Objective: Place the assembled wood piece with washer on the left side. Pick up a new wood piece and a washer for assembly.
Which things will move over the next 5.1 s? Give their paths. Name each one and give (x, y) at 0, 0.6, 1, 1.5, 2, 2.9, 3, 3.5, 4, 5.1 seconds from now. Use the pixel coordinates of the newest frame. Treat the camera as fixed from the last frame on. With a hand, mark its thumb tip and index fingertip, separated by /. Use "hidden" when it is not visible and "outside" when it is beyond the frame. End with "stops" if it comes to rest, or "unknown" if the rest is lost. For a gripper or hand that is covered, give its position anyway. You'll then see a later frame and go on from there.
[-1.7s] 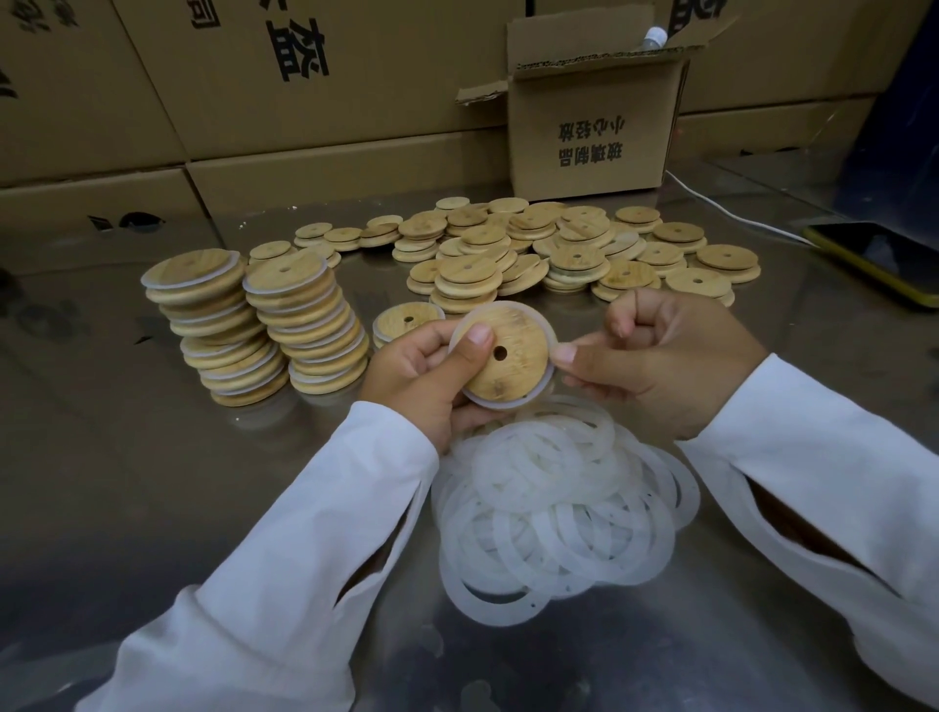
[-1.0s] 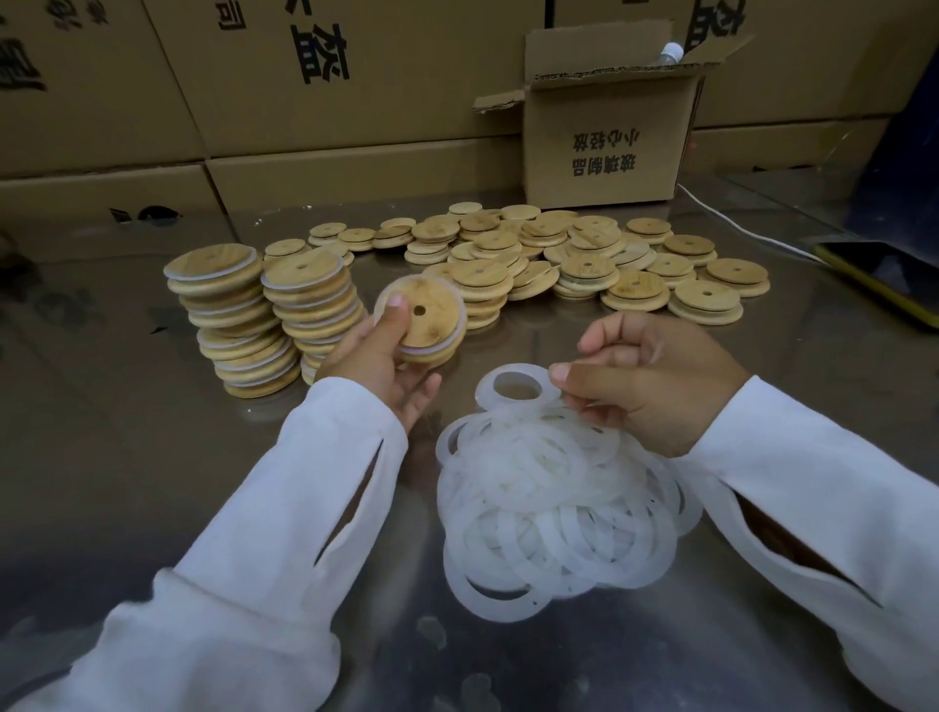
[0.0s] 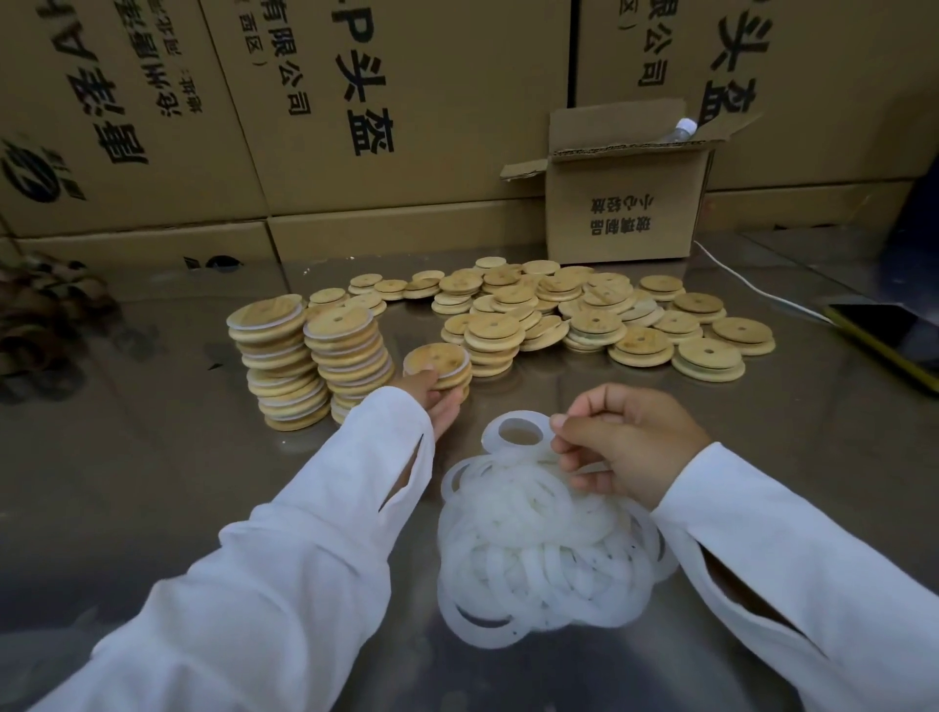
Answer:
round bamboo lid: (493, 329) (493, 329) (494, 329) (504, 361) (464, 381) (457, 373) (448, 371) (493, 392) (520, 412) (529, 424)
translucent white washer ring: (519, 433) (519, 433) (519, 433) (519, 433) (519, 433) (521, 425) (521, 411) (509, 413) (525, 411) (525, 417)
left hand: (446, 367)/(454, 381) (493, 390)/(495, 410) (490, 383)/(494, 409) (468, 350)/(481, 368) (447, 357)/(454, 355) (438, 349)/(446, 346) (431, 346)/(436, 345) (478, 365)/(494, 363) (507, 382)/(530, 373) (497, 392)/(529, 383)
right hand: (541, 420)/(559, 422) (540, 390)/(550, 390) (476, 354)/(488, 301) (490, 403)/(494, 332) (549, 411)/(549, 419) (538, 409)/(540, 411) (544, 392)/(546, 391) (530, 384)/(525, 378) (535, 375)/(541, 360) (533, 373)/(537, 383)

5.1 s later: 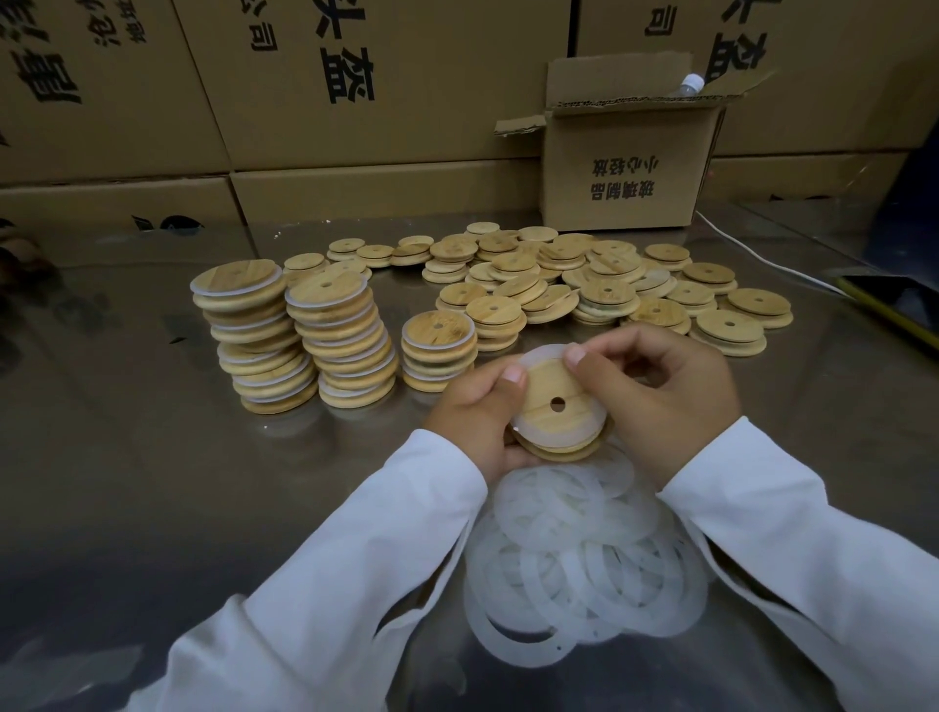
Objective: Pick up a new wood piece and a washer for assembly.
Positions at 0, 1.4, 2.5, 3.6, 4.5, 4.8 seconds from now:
round bamboo lid: (558, 405) (532, 373) (540, 390) (539, 376) (547, 409) (548, 410)
translucent white washer ring: (558, 398) (532, 367) (540, 388) (538, 374) (546, 409) (549, 410)
left hand: (518, 369)/(556, 359) (492, 336)/(520, 334) (543, 368)/(544, 348) (535, 359)/(531, 344) (532, 363)/(544, 355) (539, 369)/(559, 362)
right hand: (564, 348)/(571, 359) (570, 350)/(572, 348) (569, 351)/(579, 366) (572, 347)/(585, 336) (552, 376)/(561, 376) (566, 367)/(570, 378)

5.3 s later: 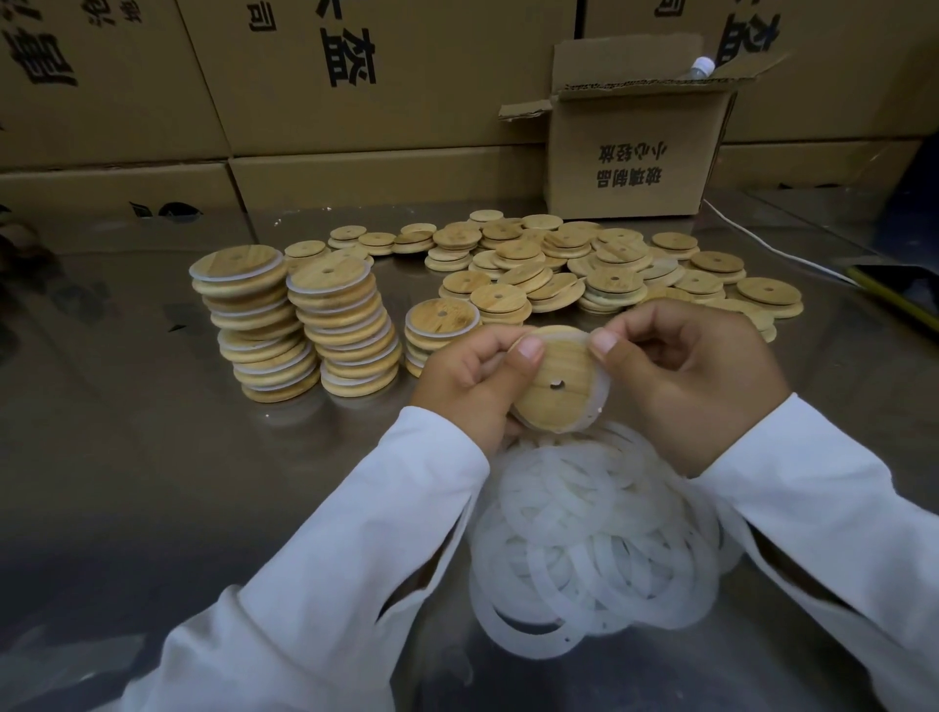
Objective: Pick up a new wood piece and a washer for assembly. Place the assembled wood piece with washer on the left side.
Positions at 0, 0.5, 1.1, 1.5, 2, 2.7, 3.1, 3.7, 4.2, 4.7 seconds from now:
round bamboo lid: (556, 382) (544, 365) (541, 360) (540, 386) (534, 384) (530, 376) (544, 366) (440, 291) (436, 303) (436, 303)
translucent white washer ring: (559, 382) (548, 367) (544, 361) (543, 386) (539, 384) (531, 376) (543, 366) (440, 292) (436, 304) (436, 304)
left hand: (537, 339)/(562, 340) (517, 325)/(544, 324) (512, 319)/(536, 325) (536, 342)/(550, 343) (539, 339)/(555, 343) (534, 333)/(545, 337) (523, 330)/(536, 331) (500, 342)/(516, 344) (506, 341)/(523, 339) (504, 341)/(522, 338)
right hand: (585, 330)/(589, 346) (583, 327)/(587, 338) (582, 340)/(582, 349) (582, 348)/(584, 364) (583, 348)/(586, 369) (586, 335)/(584, 343) (557, 364)/(558, 365) (451, 271)/(480, 299) (496, 285)/(506, 264) (494, 326)/(507, 268)

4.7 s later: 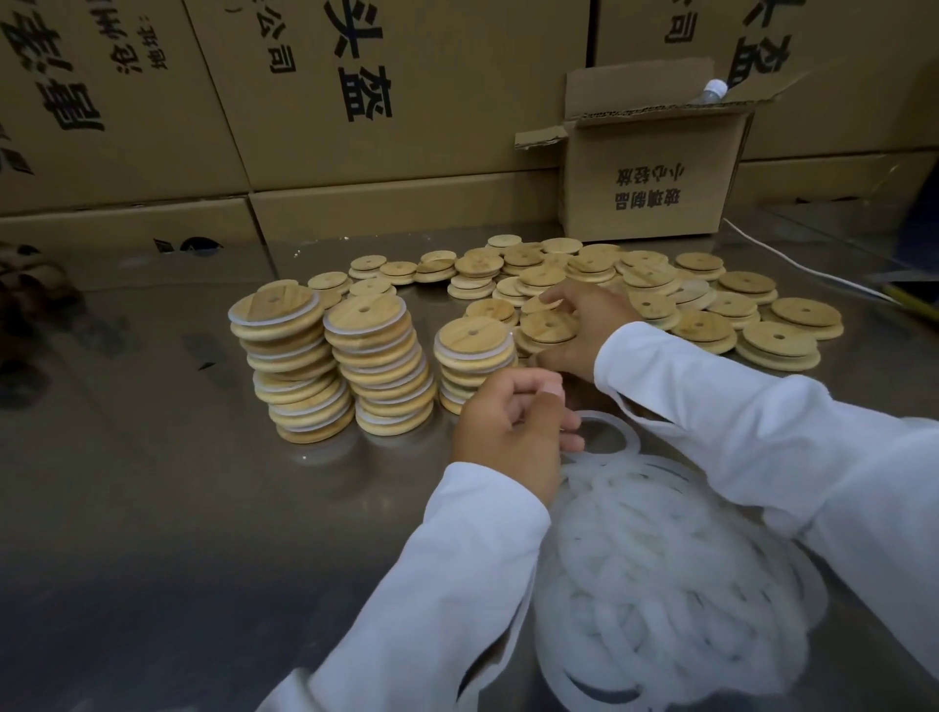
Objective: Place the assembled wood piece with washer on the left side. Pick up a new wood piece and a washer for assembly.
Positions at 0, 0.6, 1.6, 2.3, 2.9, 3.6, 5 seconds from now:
round bamboo lid: (547, 329) (552, 407) (538, 383) (585, 405) (617, 419) (617, 418) (599, 397)
translucent white washer ring: (602, 439) hidden (636, 372) (613, 407) (611, 406) (610, 402) (589, 388)
left hand: (549, 377)/(570, 375) (541, 378)/(556, 379) (509, 347)/(515, 341) (552, 356)/(573, 350) (572, 372)/(607, 369) (572, 376)/(607, 378) (544, 360)/(581, 369)
right hand: (526, 356)/(536, 296) (571, 407)/(575, 345) (637, 348)/(637, 333) (614, 356)/(619, 363) (616, 355)/(626, 362) (625, 347)/(630, 364) (622, 343)/(626, 361)

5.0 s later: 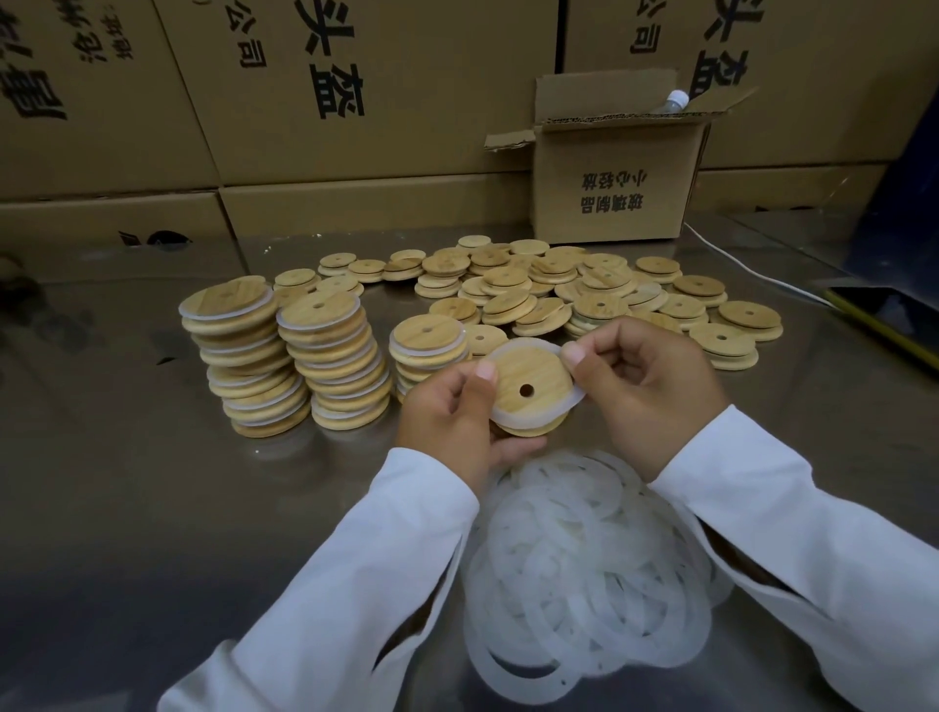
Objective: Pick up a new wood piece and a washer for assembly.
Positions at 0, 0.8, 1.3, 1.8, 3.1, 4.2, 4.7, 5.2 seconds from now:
round bamboo lid: (527, 391) (552, 396) (538, 422) (525, 396) (530, 405) (520, 397) (499, 384) (530, 402)
translucent white washer ring: (530, 383) (552, 392) (539, 421) (528, 394) (533, 404) (523, 395) (500, 383) (530, 402)
left hand: (487, 357)/(520, 365) (541, 393)/(543, 364) (537, 395)/(545, 382) (508, 371)/(526, 361) (521, 379)/(530, 371) (517, 366)/(526, 358) (494, 356)/(496, 347) (538, 390)/(521, 356)
right hand: (560, 340)/(562, 358) (582, 354)/(581, 362) (553, 364)/(558, 382) (550, 344)/(555, 365) (561, 352)/(566, 369) (565, 352)/(568, 373) (541, 377)/(546, 387) (562, 359)/(563, 376)

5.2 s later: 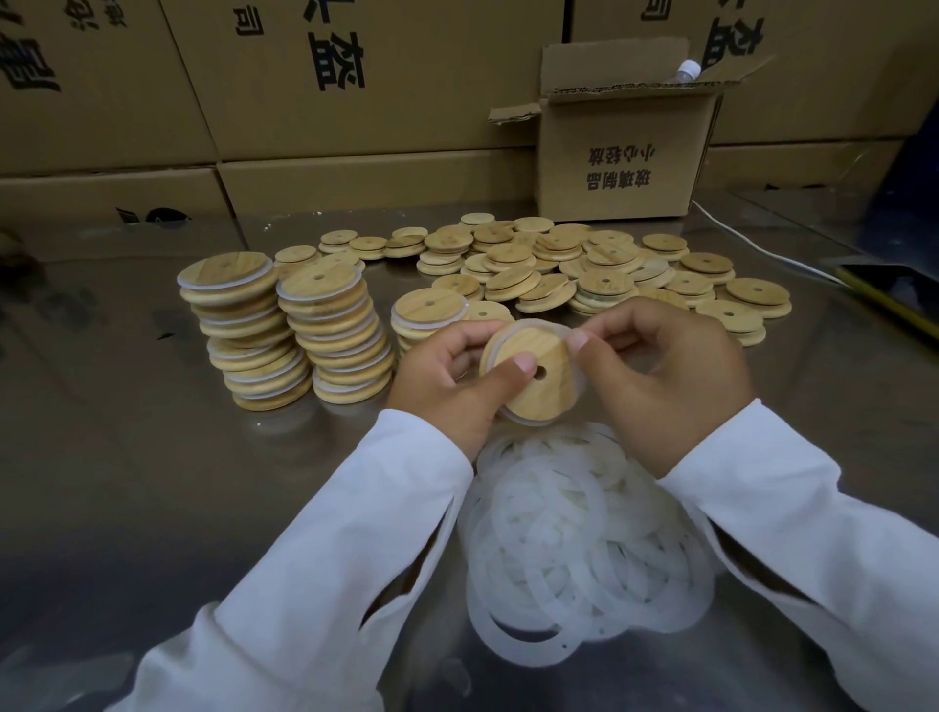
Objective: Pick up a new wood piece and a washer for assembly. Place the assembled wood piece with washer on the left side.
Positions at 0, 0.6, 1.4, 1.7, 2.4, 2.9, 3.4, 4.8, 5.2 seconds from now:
round bamboo lid: (534, 373) (531, 371) (523, 383) (521, 382) (514, 378) (516, 377) (518, 380) (417, 289) (420, 295)
translucent white washer ring: (534, 373) (531, 371) (525, 383) (524, 382) (517, 378) (518, 378) (519, 380) (417, 292) (420, 297)
left hand: (542, 361)/(524, 326) (523, 363)/(526, 335) (537, 353)/(535, 341) (537, 351)/(532, 342) (520, 344)/(522, 336) (522, 346)/(520, 339) (541, 352)/(530, 342) (405, 337)/(407, 328) (424, 346)/(427, 335)
right hand: (567, 330)/(567, 346) (567, 330)/(567, 341) (555, 337)/(565, 353) (555, 336)/(563, 352) (554, 370)/(554, 360) (555, 365)/(572, 353) (555, 362)/(582, 349) (445, 278)/(464, 301) (499, 304)/(506, 296)

